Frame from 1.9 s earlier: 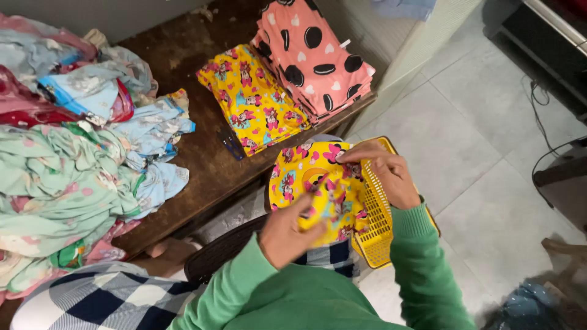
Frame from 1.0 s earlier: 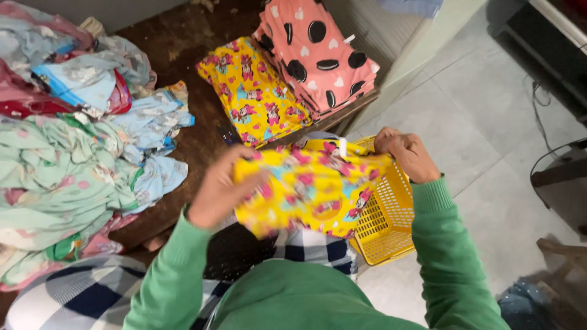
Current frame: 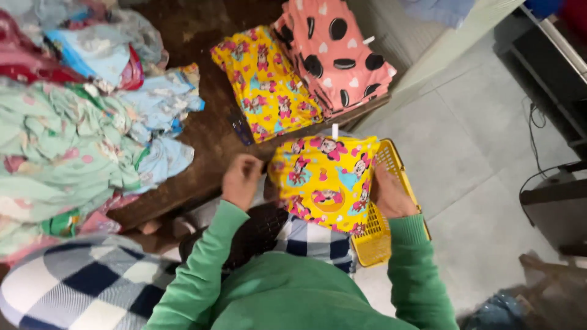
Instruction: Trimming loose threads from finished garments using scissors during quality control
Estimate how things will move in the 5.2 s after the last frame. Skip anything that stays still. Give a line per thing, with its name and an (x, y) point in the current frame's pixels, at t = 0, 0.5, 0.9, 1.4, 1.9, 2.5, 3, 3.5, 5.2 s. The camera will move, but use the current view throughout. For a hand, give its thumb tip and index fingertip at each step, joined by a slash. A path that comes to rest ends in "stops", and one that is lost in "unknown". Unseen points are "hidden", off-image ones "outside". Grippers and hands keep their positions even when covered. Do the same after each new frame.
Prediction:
yellow Minnie Mouse print shorts: (326, 182) (310, 163) (267, 143) (231, 66) (245, 27) (256, 61) (239, 57) (229, 45) (235, 79)
inside-out cream garment with yellow hems: (189, 72) (189, 72) (189, 72) (189, 72) (189, 72) (189, 72) (189, 72) (189, 72) (170, 57)
left hand: (257, 162)/(256, 160) (336, 238)/(296, 158) (244, 151)/(250, 126) (195, 24)/(204, 30) (251, 81)/(258, 69) (268, 121)/(270, 111) (282, 101)/(275, 83) (248, 67)/(248, 53) (150, 36)/(153, 38)
right hand: (371, 153)/(358, 161) (321, 138)/(359, 92) (296, 140)/(304, 99) outside (321, 49)/(316, 39) (307, 96)/(300, 95) (232, 23)/(238, 20) (241, 6)/outside (226, 50)/(229, 32)

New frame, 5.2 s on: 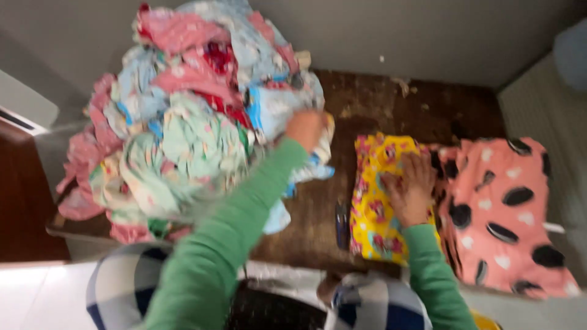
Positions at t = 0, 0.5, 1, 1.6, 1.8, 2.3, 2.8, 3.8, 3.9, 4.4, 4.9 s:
inside-out cream garment with yellow hems: (325, 138) hidden hidden (205, 228) (220, 227) (243, 220) (232, 232) (231, 240) (229, 243) (220, 229) (226, 219)
dark thread snips: (342, 225) (341, 220) (337, 193) (355, 123) (379, 142) (366, 157) (322, 185) (329, 183) (322, 190) (325, 184) (309, 197)
right hand: (385, 174)/(399, 159) (322, 235)/(332, 226) (320, 223)/(323, 218) (259, 191)/(274, 190) (302, 186)/(310, 179) (306, 188)/(313, 186) (268, 225)/(263, 207) (261, 219)/(259, 186) (246, 232)/(246, 193) (263, 229)/(255, 202) (248, 245)/(246, 204)

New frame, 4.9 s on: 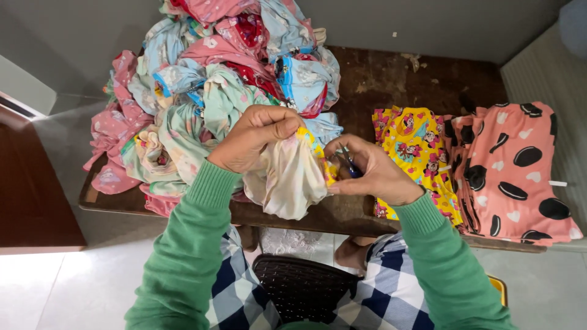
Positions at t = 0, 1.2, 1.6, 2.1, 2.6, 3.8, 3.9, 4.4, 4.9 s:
inside-out cream garment with yellow hems: (293, 174) (308, 186) (302, 185) (303, 186) (303, 185) (302, 182) stops
dark thread snips: (349, 163) (384, 133) (382, 144) (382, 142) (374, 147) (382, 133) (379, 134) (347, 134) (345, 134)
left hand: (295, 122)/(299, 132) (336, 165)/(342, 165) (335, 148)/(346, 141) (333, 147)/(344, 140) (332, 148)/(343, 142) (332, 134)/(339, 126) (329, 129)/(335, 121) stops
right hand: (329, 190)/(323, 154) (359, 156)/(355, 146) (351, 145)/(353, 134) (353, 146)/(353, 140) (347, 143)/(349, 138) (349, 142)/(353, 139) (350, 139)/(352, 136) (340, 141)/(337, 149) (341, 141)/(337, 151)

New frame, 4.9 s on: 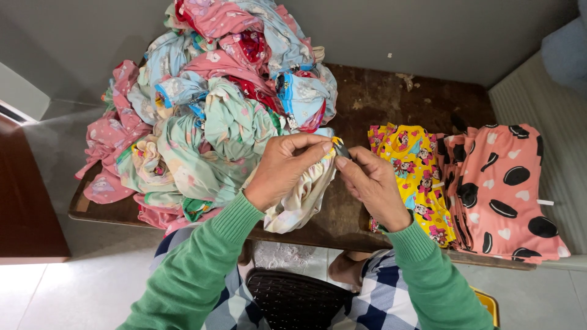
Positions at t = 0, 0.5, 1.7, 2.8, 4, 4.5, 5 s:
inside-out cream garment with yellow hems: (303, 197) (298, 201) (304, 195) (286, 211) hidden (359, 140) (251, 213)
dark thread snips: (344, 152) (361, 162) (444, 154) (344, 184) hidden hidden (334, 144)
left hand: (330, 145)/(334, 138) (334, 160)/(339, 158) (271, 155)/(274, 162) (311, 176)/(316, 179) (283, 165)/(299, 201) (270, 143)/(268, 151) (259, 134)/(275, 128)
right hand: (340, 160)/(336, 168) (342, 168)/(342, 144) (425, 171)/(420, 178) (327, 197)/(330, 189) unknown

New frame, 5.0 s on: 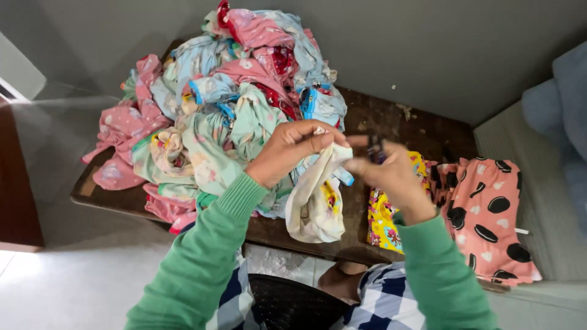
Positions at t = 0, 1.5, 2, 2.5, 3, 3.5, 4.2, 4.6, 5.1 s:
inside-out cream garment with yellow hems: (316, 197) (339, 189) (344, 181) (352, 169) (350, 177) (349, 186) (344, 192) (343, 192) (350, 191)
dark thread snips: (376, 150) (390, 165) (416, 147) (432, 145) (430, 146) (433, 147) (388, 159) (393, 157) (415, 154)
left hand: (336, 131)/(346, 128) (358, 159)/(361, 152) (338, 139)/(341, 132) (321, 113)/(320, 107) (340, 134)/(336, 112) (362, 164)/(365, 159) (370, 156)/(378, 155) (352, 140)/(357, 156) (364, 173)/(369, 163)
right hand: (344, 168)/(349, 148) (364, 161)/(366, 159) (394, 151)/(391, 147) (418, 147)/(418, 140) (415, 147)/(412, 141) (418, 148)/(415, 143) (367, 160)/(362, 156) (367, 163)/(369, 160) (387, 152)/(389, 154)

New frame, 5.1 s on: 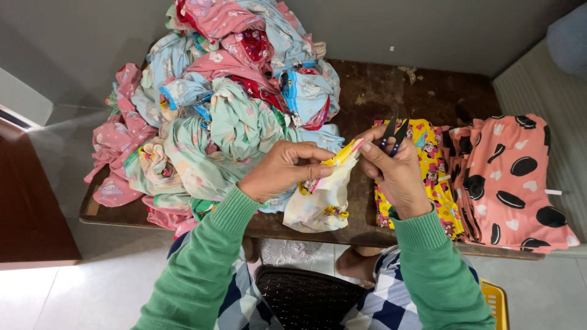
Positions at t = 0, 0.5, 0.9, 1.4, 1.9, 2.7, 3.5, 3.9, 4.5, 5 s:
inside-out cream garment with yellow hems: (321, 192) (317, 194) (316, 195) (316, 197) (317, 194) (316, 195) (317, 193) (317, 189) (334, 172) (342, 166)
dark thread snips: (393, 139) (392, 143) (369, 159) (369, 160) (374, 156) (345, 147) (373, 138) (380, 139) (395, 139) (389, 153)
left hand: (332, 172)/(339, 158) (328, 162)/(334, 156) (333, 161)/(339, 151) (331, 158)/(339, 150) (327, 156)/(333, 151) (332, 151)/(335, 138) (326, 146)/(332, 141) (329, 160)/(327, 146) (338, 213)/(346, 207) (326, 154)/(337, 138)
right hand: (360, 141)/(364, 143) (353, 146)/(358, 143) (335, 158)/(340, 151) (338, 161)/(345, 148) (348, 153)/(348, 150) (339, 153)/(333, 172) (366, 142)/(352, 153) (361, 151)/(362, 147) (377, 141)/(382, 144) (363, 172)/(370, 141)

